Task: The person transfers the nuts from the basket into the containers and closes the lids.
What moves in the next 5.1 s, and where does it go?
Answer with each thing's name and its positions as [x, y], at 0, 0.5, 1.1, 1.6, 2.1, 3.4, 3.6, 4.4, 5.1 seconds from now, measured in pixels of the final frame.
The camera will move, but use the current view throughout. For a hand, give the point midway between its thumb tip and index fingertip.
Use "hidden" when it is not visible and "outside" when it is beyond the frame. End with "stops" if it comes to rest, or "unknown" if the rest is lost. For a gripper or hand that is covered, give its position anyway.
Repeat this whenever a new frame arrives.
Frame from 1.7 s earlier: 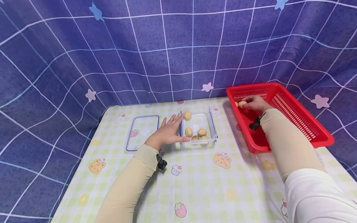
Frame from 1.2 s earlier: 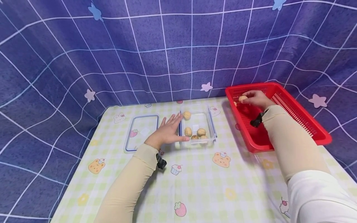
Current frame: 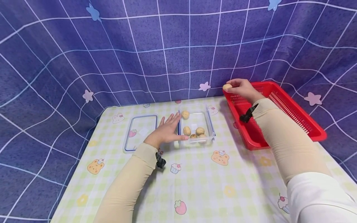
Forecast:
tan walnut: [227, 87] [217, 85] [206, 85] [198, 89] [193, 93] [189, 106] [189, 106] [197, 122] [197, 122]
right hand: [222, 87] [213, 85] [201, 85] [193, 88] [188, 93] [185, 105] [184, 106] [185, 105] [194, 81]

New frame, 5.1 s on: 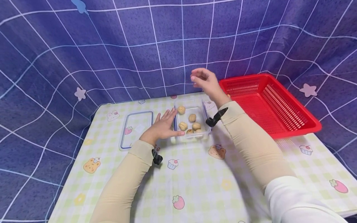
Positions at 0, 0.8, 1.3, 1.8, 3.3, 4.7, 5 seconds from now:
tan walnut: [229, 96] [229, 96] [229, 96] [229, 96] [229, 97] [231, 88] [230, 85]
right hand: [188, 76] [221, 68] [228, 77] [228, 85] [223, 98] [226, 88] [226, 86]

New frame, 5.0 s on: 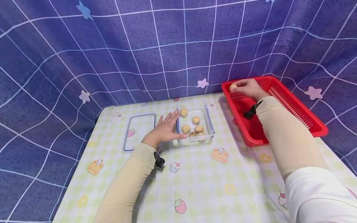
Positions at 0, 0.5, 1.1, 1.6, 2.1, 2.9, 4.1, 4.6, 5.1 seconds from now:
tan walnut: [233, 88] [228, 85] [220, 85] [213, 88] [205, 90] [194, 95] [188, 104] [186, 108] [185, 123]
right hand: [228, 88] [222, 86] [214, 86] [207, 87] [200, 90] [189, 96] [183, 104] [181, 107] [181, 106]

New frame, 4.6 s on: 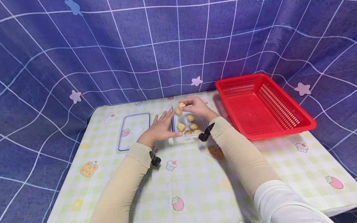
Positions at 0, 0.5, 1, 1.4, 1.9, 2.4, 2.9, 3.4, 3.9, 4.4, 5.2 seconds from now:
tan walnut: [181, 106] [180, 122] stops
clear plastic lid with blue seal: [134, 131] [134, 131] [134, 131] [134, 131] [134, 131] [134, 131] [134, 131] [135, 132] [135, 136] [134, 135] [142, 120]
left hand: [174, 121] [174, 121] [174, 121] [161, 110] [133, 110] [107, 110] [102, 113] [102, 118] [105, 124] [109, 124] [118, 112]
right hand: [176, 106] [176, 105] [176, 102] [167, 95] [158, 95] [153, 101] [150, 108] [148, 117] [146, 127] [146, 127] [155, 113]

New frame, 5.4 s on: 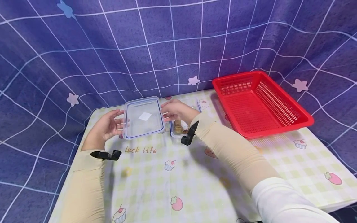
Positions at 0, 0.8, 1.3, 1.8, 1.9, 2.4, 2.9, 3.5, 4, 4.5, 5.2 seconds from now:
clear plastic lid with blue seal: [143, 118] [162, 109] [172, 108] [177, 107] [178, 107] [180, 107] [181, 107] [182, 107] [182, 106] [182, 105] [182, 97]
left hand: [119, 110] [137, 103] [148, 102] [153, 101] [153, 101] [155, 99] [155, 98] [156, 97] [156, 97] [155, 97] [152, 98]
right hand: [156, 110] [175, 102] [184, 100] [190, 100] [190, 99] [192, 99] [192, 99] [193, 99] [193, 100] [193, 98] [194, 91]

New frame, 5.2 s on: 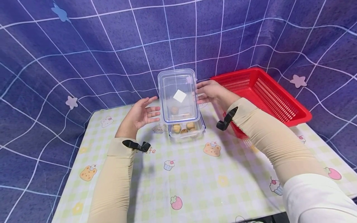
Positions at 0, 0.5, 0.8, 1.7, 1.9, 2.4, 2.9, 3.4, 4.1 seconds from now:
clear plastic lid with blue seal: [178, 96] [179, 91] [180, 90] [177, 89] [177, 89] [178, 90] [178, 99] stops
left hand: [149, 98] [151, 100] [150, 100] [151, 100] [152, 100] [153, 100] [155, 101] [156, 102] [160, 104]
right hand: [191, 90] [192, 86] [192, 85] [191, 84] [191, 84] [192, 86] [193, 87] [193, 84] [192, 82]

